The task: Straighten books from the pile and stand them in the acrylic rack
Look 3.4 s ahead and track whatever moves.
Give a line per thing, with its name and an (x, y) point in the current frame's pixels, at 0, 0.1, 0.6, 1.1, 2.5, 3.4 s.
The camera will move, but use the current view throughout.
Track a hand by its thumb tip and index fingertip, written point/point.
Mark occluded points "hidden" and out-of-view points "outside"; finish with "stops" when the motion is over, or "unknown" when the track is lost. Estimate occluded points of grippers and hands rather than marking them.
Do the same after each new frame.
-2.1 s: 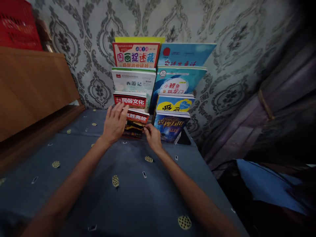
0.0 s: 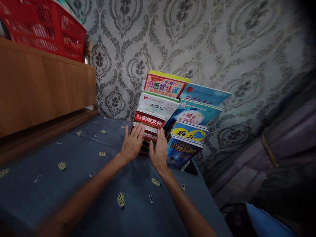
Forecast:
left hand: (142, 137)/(145, 126) (143, 138)/(147, 128) (126, 123)/(128, 114) (119, 145)/(123, 144) (150, 105)/(153, 99) (149, 102)/(152, 98)
right hand: (152, 141)/(158, 129) (151, 141)/(154, 129) (157, 140)/(158, 128) (163, 182)/(158, 179) (173, 125)/(165, 121) (175, 103)/(171, 105)

